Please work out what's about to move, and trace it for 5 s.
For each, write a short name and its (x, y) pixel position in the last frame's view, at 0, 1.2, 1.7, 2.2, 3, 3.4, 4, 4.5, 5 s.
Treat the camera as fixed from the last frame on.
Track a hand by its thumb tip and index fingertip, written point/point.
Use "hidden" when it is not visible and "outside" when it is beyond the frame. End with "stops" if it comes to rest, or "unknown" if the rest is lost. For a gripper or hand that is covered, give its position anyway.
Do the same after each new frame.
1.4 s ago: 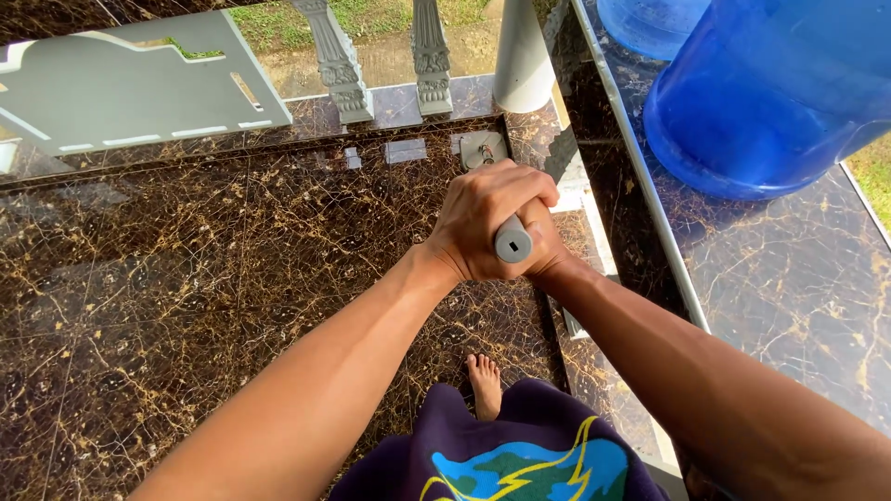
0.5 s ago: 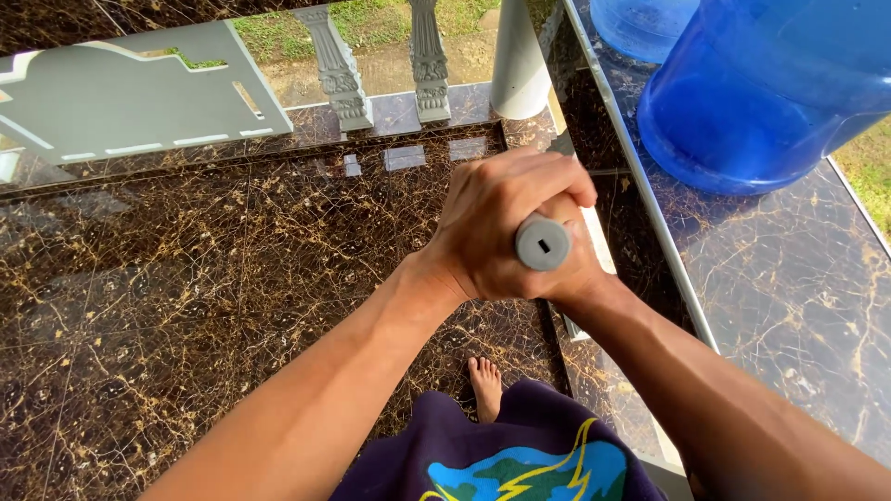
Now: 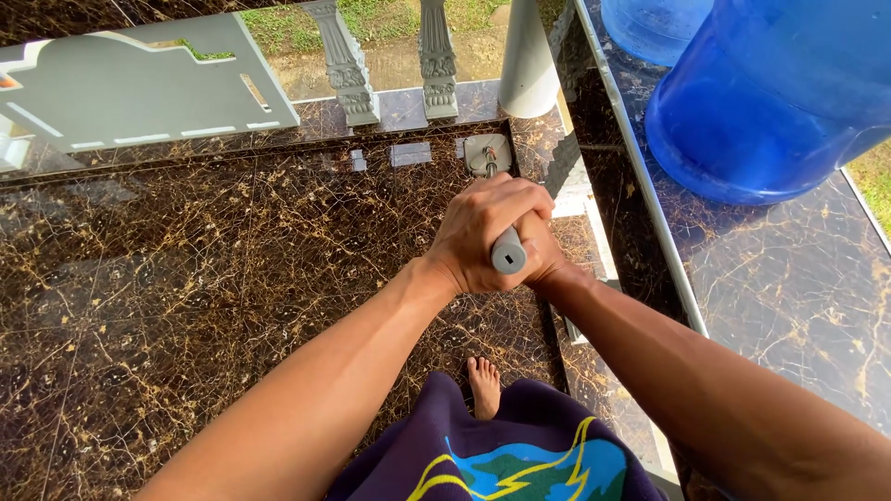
flat mop with grey handle: (508, 253) (660, 452) (573, 314) (566, 272) (654, 407) (713, 453) (654, 391) (588, 331) (640, 356)
left hand: (537, 239)/(536, 222) (718, 486)/(706, 440) (603, 310)/(606, 294) (601, 259)/(603, 249) (717, 452)/(705, 420) outside (736, 440)/(735, 390) (631, 336)/(637, 309) (695, 372)/(697, 339)
right hand: (481, 234)/(483, 215) (579, 372)/(557, 347) (531, 303)/(524, 260) (528, 276)/(528, 255) (567, 388)/(568, 348) (601, 423)/(607, 400) (580, 381)/(596, 364) (544, 332)/(554, 308) (574, 343)/(582, 327)

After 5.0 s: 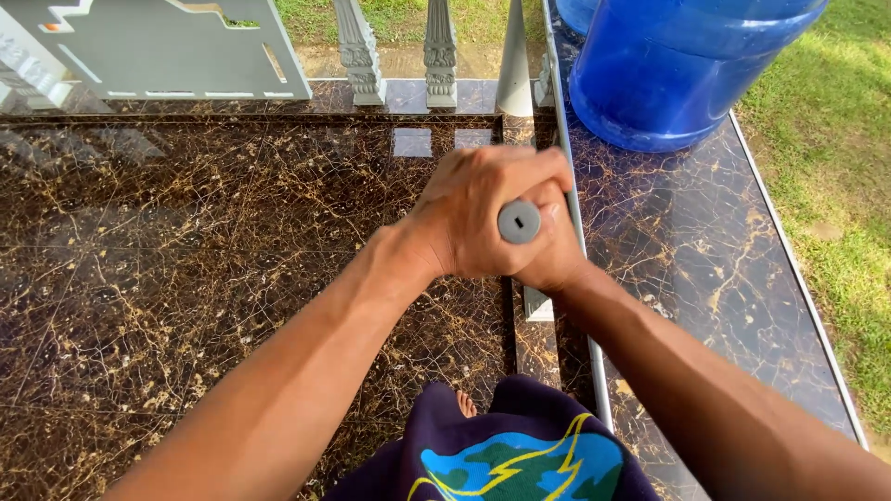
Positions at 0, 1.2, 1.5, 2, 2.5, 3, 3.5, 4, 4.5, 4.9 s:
flat mop with grey handle: (519, 221) (495, 253) (509, 254) (490, 278) (522, 266) (505, 283) (547, 296) (573, 445) (537, 415) (518, 295)
left hand: (542, 214)/(550, 193) (518, 247)/(531, 221) (548, 261)/(544, 228) (508, 272)/(523, 247) (556, 270)/(555, 238) (525, 273)/(538, 249) (569, 295)/(577, 264) (596, 493)/(606, 428) (577, 453)/(571, 401) (538, 288)/(546, 269)
right hand: (480, 223)/(487, 210) (471, 265)/(474, 251) (466, 258)/(483, 242) (466, 282)/(471, 260) (465, 268)/(475, 247) (476, 281)/(487, 256) (499, 292)/(509, 259) (497, 410)/(502, 372) (490, 389)/(497, 370) (483, 301)/(500, 279)

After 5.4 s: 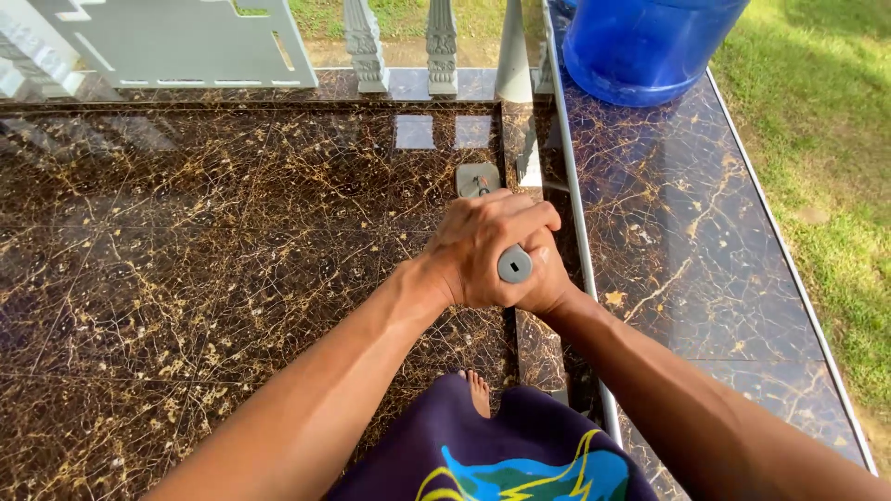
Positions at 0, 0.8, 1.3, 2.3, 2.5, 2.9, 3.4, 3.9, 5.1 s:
flat mop with grey handle: (514, 264) (516, 325) (482, 220) (494, 220) (488, 270) (488, 400) (494, 442) (463, 330) (421, 340)
left hand: (527, 264)/(542, 231) (530, 318)/(540, 285) (499, 206)/(507, 185) (508, 208)/(513, 193) (502, 264)/(514, 237) (492, 430)/(512, 381) (510, 474)/(508, 430) (468, 321)/(481, 291) (426, 361)/(433, 324)
right hand: (483, 264)/(495, 245) (472, 309)/(475, 289) (458, 221)/(464, 203) (466, 235)/(471, 223) (461, 280)/(465, 257) (445, 400)/(447, 357) (436, 412)/(437, 395) (433, 321)/(431, 298) (392, 335)/(400, 313)

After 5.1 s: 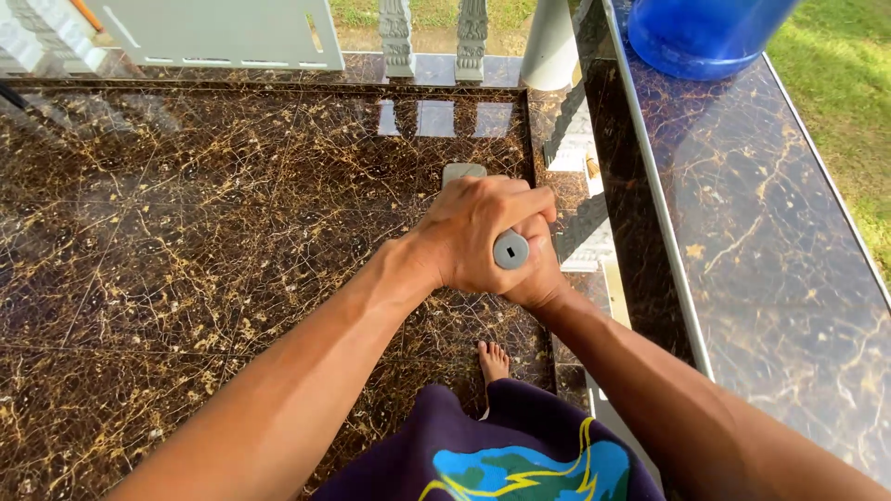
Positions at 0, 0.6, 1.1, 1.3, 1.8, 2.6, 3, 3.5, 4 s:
flat mop with grey handle: (511, 250) (462, 382) (462, 247) (470, 209) (477, 202) (438, 318) (420, 323) (423, 241) (434, 170)
left hand: (530, 254)/(535, 223) (462, 381)/(461, 356) (469, 235)/(487, 208) (484, 195)/(494, 176) (488, 188)/(499, 169) (451, 324)/(466, 281) (420, 340)/(434, 293) (429, 227)/(445, 203) (445, 153)/(453, 138)
right hand: (473, 257)/(480, 237) (416, 359)/(410, 333) (433, 245)/(429, 227) (448, 213)/(449, 202) (456, 214)/(453, 200) (402, 319)/(407, 287) (386, 330)/(390, 309) (402, 242)/(400, 222) (416, 178)/(415, 168)

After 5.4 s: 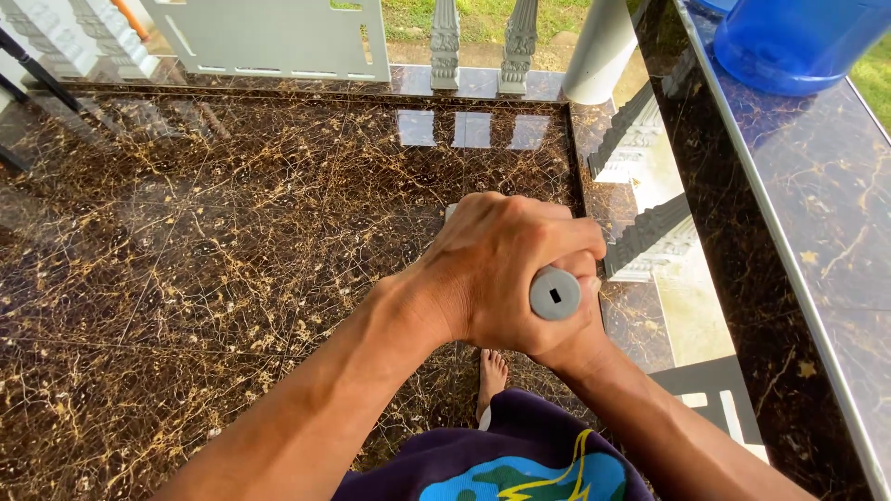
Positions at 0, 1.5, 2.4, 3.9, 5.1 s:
flat mop with grey handle: (554, 294) (494, 154) (524, 269) (455, 176) (472, 253)
left hand: (569, 301)/(570, 277) (509, 138)/(518, 122) (531, 267)/(544, 237) (466, 164)/(476, 145) (476, 251)/(488, 224)
right hand: (490, 303)/(493, 279) (471, 166)/(473, 154) (484, 283)/(493, 245) (435, 184)/(435, 178) (430, 266)/(438, 246)

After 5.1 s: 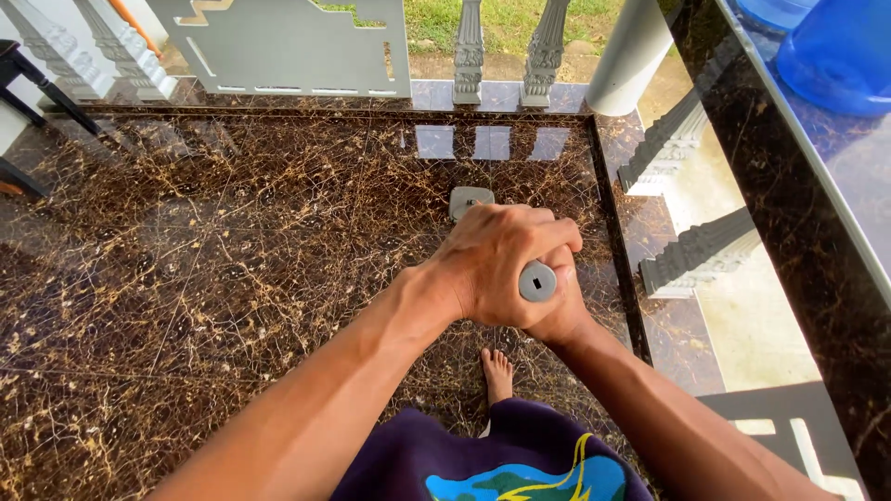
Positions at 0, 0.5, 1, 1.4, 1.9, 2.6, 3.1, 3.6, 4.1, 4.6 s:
flat mop with grey handle: (537, 281) (529, 380) (475, 299) (468, 224) (486, 188) (478, 274) (483, 395) (485, 393) (527, 416) (478, 366)
left hand: (550, 283)/(562, 253) (541, 397)/(546, 358) (480, 302)/(498, 265) (480, 214)/(492, 189) (500, 174)/(509, 161) (486, 273)/(495, 249) (493, 422)/(496, 387) (496, 408)/(510, 366) (559, 456)/(551, 404) (496, 368)/(503, 340)
right hand: (487, 292)/(494, 271) (465, 371)/(474, 343) (446, 298)/(453, 294) (451, 231)/(454, 221) (462, 195)/(468, 177) (447, 285)/(449, 264) (428, 382)/(432, 369) (454, 388)/(469, 349) (464, 405)/(463, 381) (449, 368)/(449, 344)

